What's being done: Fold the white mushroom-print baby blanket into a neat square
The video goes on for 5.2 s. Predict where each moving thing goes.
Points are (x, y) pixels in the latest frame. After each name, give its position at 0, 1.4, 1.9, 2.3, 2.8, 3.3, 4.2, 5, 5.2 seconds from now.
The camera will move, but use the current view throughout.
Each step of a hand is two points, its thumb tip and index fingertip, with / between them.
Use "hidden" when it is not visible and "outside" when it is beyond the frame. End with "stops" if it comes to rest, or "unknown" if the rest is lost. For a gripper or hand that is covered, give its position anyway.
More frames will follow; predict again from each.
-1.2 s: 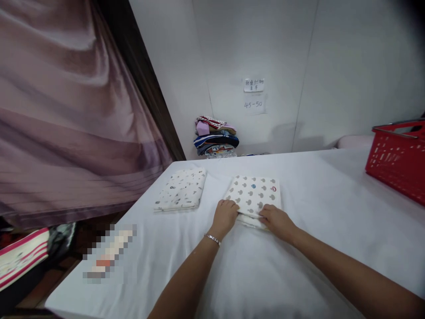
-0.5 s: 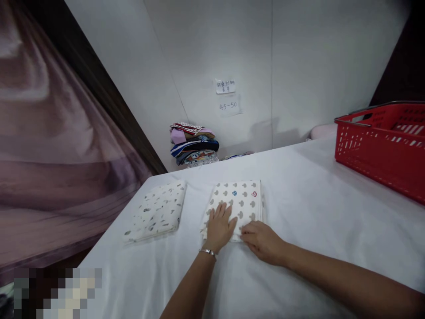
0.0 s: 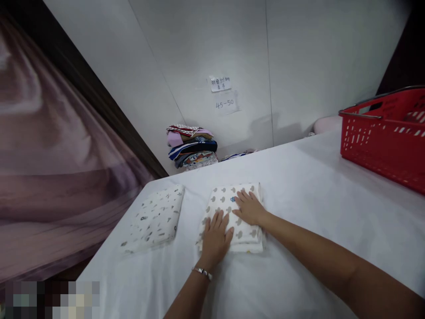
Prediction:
white mushroom-print baby blanket: (232, 215) (243, 221) stops
left hand: (230, 229)/(229, 216) (249, 259)/(246, 243) (250, 249)/(250, 249) (249, 247)/(250, 247) (251, 250)/(252, 247) (248, 252)/(250, 247) (249, 253)/(257, 239) (258, 246)/(259, 245) (260, 248)/(263, 247)
right hand: (233, 211)/(234, 198) (281, 209)/(277, 201) (284, 220)/(276, 210) (282, 227)/(273, 217) (281, 222)/(272, 217) (281, 225)/(271, 220) (281, 223)/(271, 218) stops

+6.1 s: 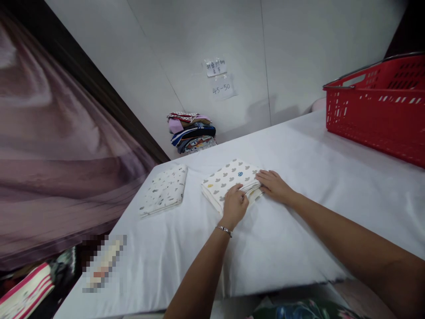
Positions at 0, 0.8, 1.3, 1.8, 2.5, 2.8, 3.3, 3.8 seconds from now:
left hand: (244, 198)/(247, 199) (246, 195)/(247, 188) (244, 197)/(247, 196) (239, 185)/(235, 181) (249, 175)/(245, 166) (248, 173)/(243, 166) (254, 182)/(251, 175) (249, 186)/(251, 186)
right hand: (261, 187)/(253, 179) (263, 184)/(257, 184) (263, 186)/(255, 181) (263, 187)/(255, 183) (262, 186)/(256, 173) (263, 185)/(261, 169) (268, 182)/(264, 168) (276, 177)/(273, 175)

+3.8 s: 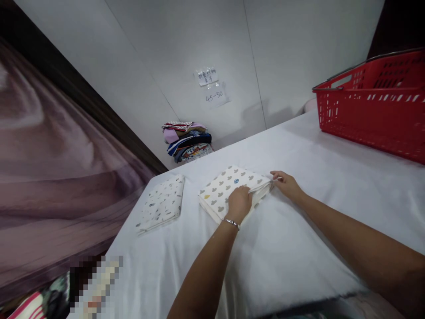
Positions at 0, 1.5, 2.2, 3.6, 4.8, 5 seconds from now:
left hand: (249, 194)/(250, 194) (252, 189)/(255, 179) (259, 181)/(257, 177) (258, 184)/(257, 178) (256, 190)/(262, 181) (253, 195)/(259, 192)

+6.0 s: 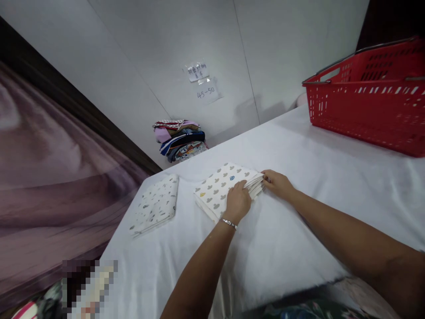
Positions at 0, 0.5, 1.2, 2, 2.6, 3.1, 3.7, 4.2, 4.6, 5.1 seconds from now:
left hand: (247, 194)/(249, 194) (248, 196)/(249, 195) (250, 200)/(253, 196) (251, 200)/(253, 195) (246, 195)/(242, 185) (249, 194)/(251, 192) (251, 196)/(255, 192) (248, 195)/(255, 191) (246, 192)/(252, 188) (253, 197)/(251, 192)
right hand: (264, 181)/(262, 180) (264, 181)/(262, 180) (265, 180)/(263, 180) (263, 190)/(255, 190) (265, 189)/(256, 192) (264, 188)/(257, 190) (265, 186)/(256, 187) (271, 180)/(261, 182) (267, 182)/(258, 183) (268, 184)/(257, 183)

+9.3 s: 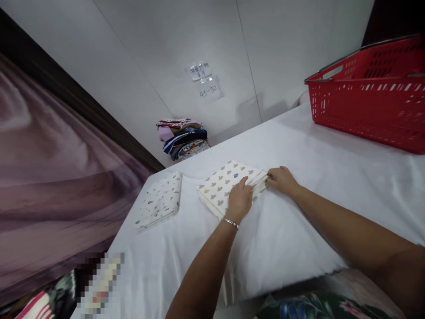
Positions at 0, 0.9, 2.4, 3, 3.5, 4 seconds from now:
left hand: (250, 193)/(252, 192) (249, 189)/(250, 191) (249, 193)/(252, 192) (252, 195)/(251, 193) (250, 202)/(253, 193) (208, 186)/(201, 184)

